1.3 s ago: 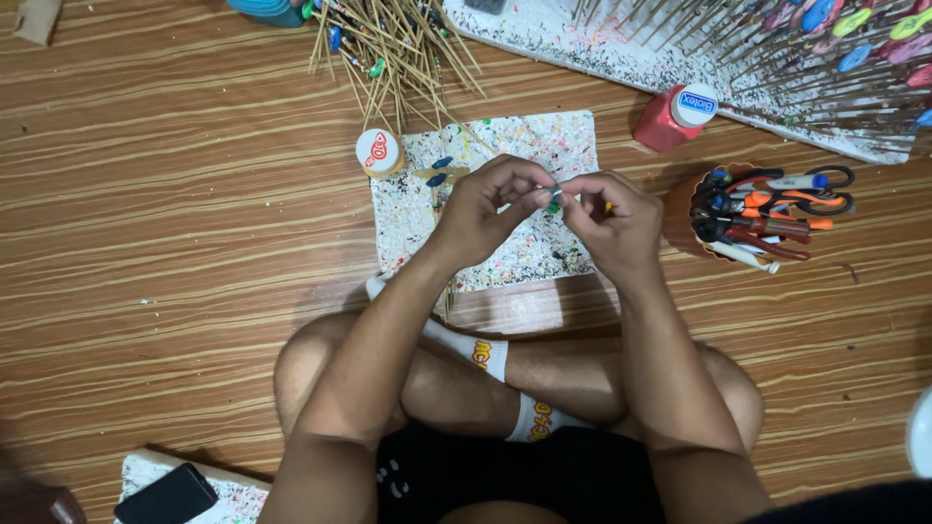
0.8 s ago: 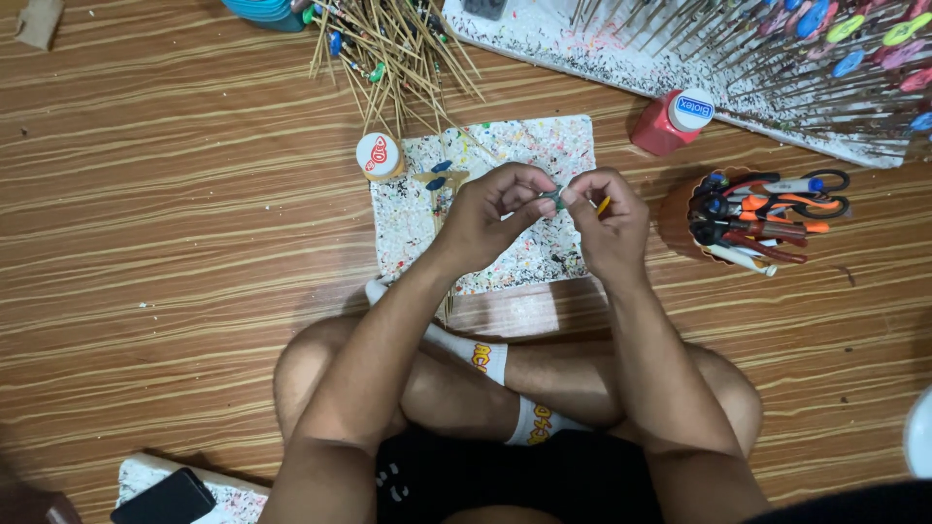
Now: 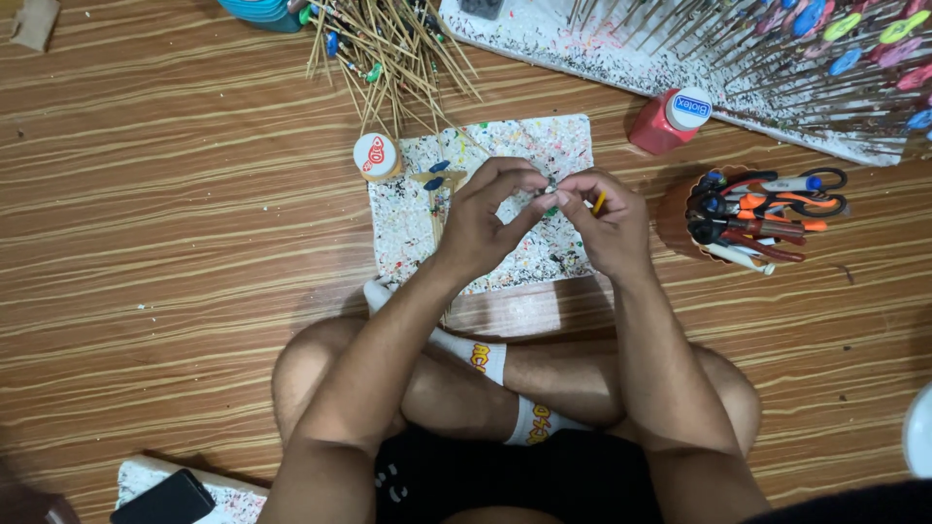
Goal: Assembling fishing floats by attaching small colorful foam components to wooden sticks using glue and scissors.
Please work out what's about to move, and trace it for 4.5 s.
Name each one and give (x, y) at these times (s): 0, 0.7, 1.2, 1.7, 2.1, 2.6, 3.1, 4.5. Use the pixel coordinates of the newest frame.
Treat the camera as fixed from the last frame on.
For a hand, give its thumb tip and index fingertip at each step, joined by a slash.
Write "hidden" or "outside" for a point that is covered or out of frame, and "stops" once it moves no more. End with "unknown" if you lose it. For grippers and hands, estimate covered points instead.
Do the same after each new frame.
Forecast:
small yellow stick tool: (599, 202) (604, 204) (608, 217) (610, 212) (605, 221) (584, 226) (606, 218) (611, 206)
right hand: (556, 196)/(559, 190) (570, 195)/(567, 187) (560, 200)/(564, 188) (572, 195)/(570, 180) (560, 198)/(564, 185) (569, 194)/(564, 187) (575, 194)/(567, 182) (575, 189)/(568, 180)

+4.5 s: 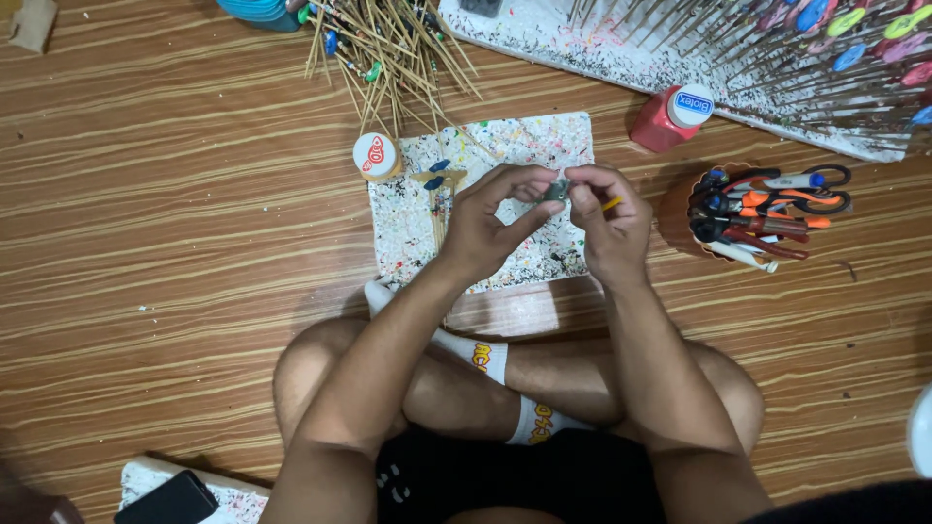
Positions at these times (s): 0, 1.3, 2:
small dark green foam float: (556, 191) (555, 191) (542, 172)
small yellow stick tool: (612, 204) (608, 208) (558, 186)
left hand: (556, 204)/(552, 175) (553, 203)/(547, 179) (531, 180)/(539, 159)

